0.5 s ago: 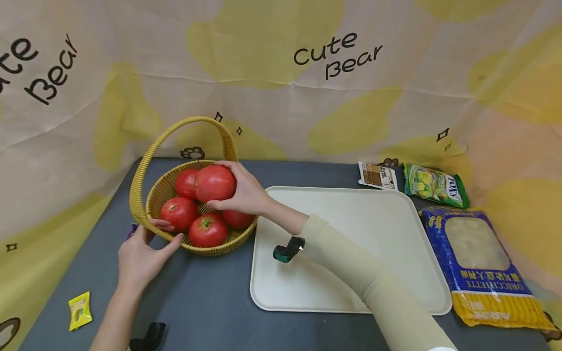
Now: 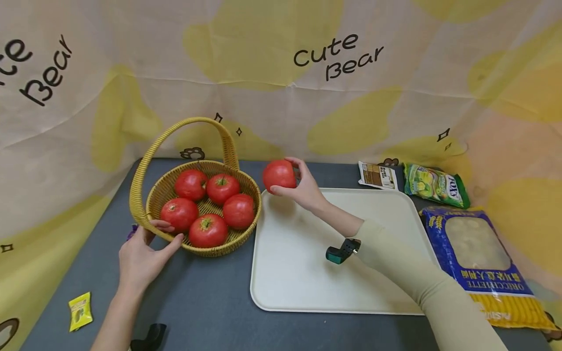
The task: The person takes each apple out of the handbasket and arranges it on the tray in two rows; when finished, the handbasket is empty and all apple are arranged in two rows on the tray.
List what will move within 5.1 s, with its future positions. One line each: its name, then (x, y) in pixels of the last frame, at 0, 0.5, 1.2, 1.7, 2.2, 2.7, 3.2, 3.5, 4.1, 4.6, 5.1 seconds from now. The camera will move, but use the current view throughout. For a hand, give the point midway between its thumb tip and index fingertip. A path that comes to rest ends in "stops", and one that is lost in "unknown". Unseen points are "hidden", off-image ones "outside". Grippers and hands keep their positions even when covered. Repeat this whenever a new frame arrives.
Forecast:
red apple: (279, 177) (289, 194) stops
red apple: (239, 212) (239, 212) (239, 212) (239, 212) (240, 211) (238, 211) (267, 185) (322, 185) (338, 199) stops
right hand: (275, 173) (282, 195) (284, 194) (277, 186) (237, 204) (232, 210) (262, 182) (314, 180) (332, 198) (328, 199) (326, 196)

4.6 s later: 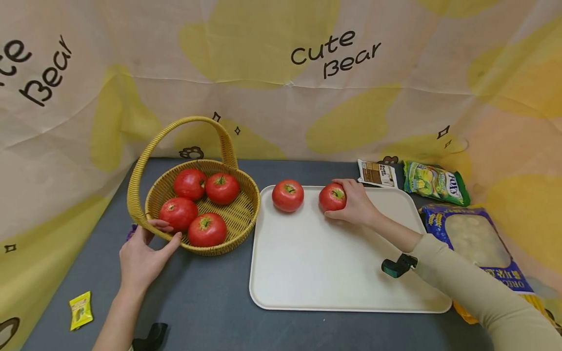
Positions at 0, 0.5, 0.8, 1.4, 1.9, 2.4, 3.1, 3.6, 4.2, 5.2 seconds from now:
red apple: (207, 230) (207, 230) (207, 230) (206, 230) (205, 228) (252, 202) (367, 196) (383, 200) stops
right hand: (326, 197) (325, 194) (298, 184) (202, 221) (198, 229) (246, 201) (364, 190) (383, 194) (382, 194) (283, 179)

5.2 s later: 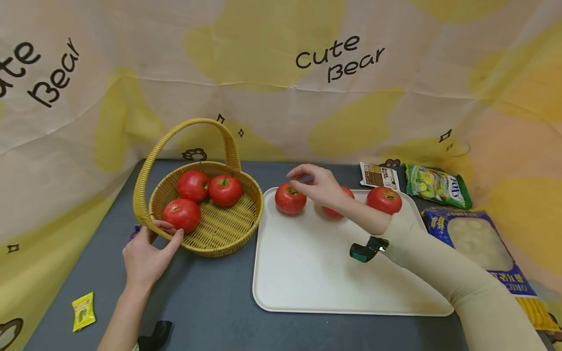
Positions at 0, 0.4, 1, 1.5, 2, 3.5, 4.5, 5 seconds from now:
red apple: (225, 190) (224, 191) (222, 210) (219, 217) (239, 210) (290, 258) stops
right hand: (287, 181) (229, 185) (216, 209) (209, 220) (229, 208) (280, 259) (226, 210) (176, 207)

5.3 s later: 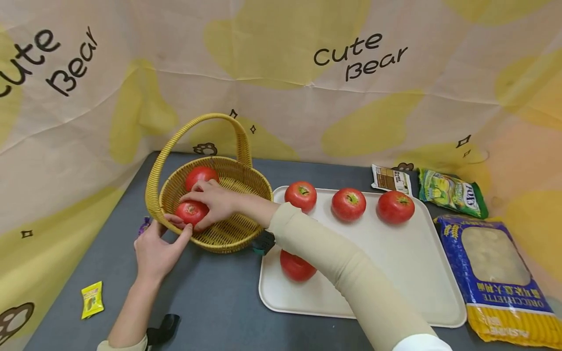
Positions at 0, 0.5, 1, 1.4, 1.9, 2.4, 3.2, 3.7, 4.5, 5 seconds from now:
red apple: (203, 215) (223, 225) (225, 225) (228, 222) (276, 210) (347, 240) (352, 260) stops
red apple: (201, 177) (201, 177) (201, 177) (201, 177) (201, 177) (201, 177) (201, 177) (201, 177) (201, 177) (191, 194)

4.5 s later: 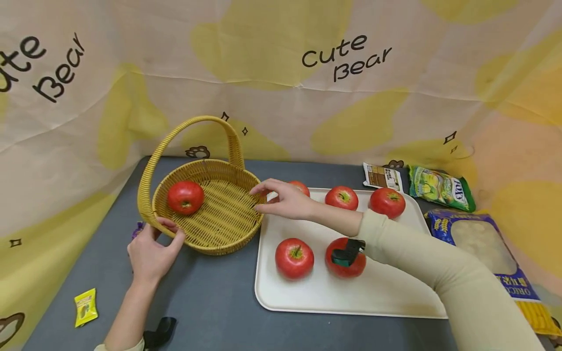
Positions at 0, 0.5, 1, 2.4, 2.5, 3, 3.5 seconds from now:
red apple: (185, 198) (184, 197) (185, 197) (339, 210) (357, 213) (395, 252) (394, 260)
right hand: (250, 202) (187, 190) (181, 193) (340, 199) (358, 200) (391, 239) (391, 246)

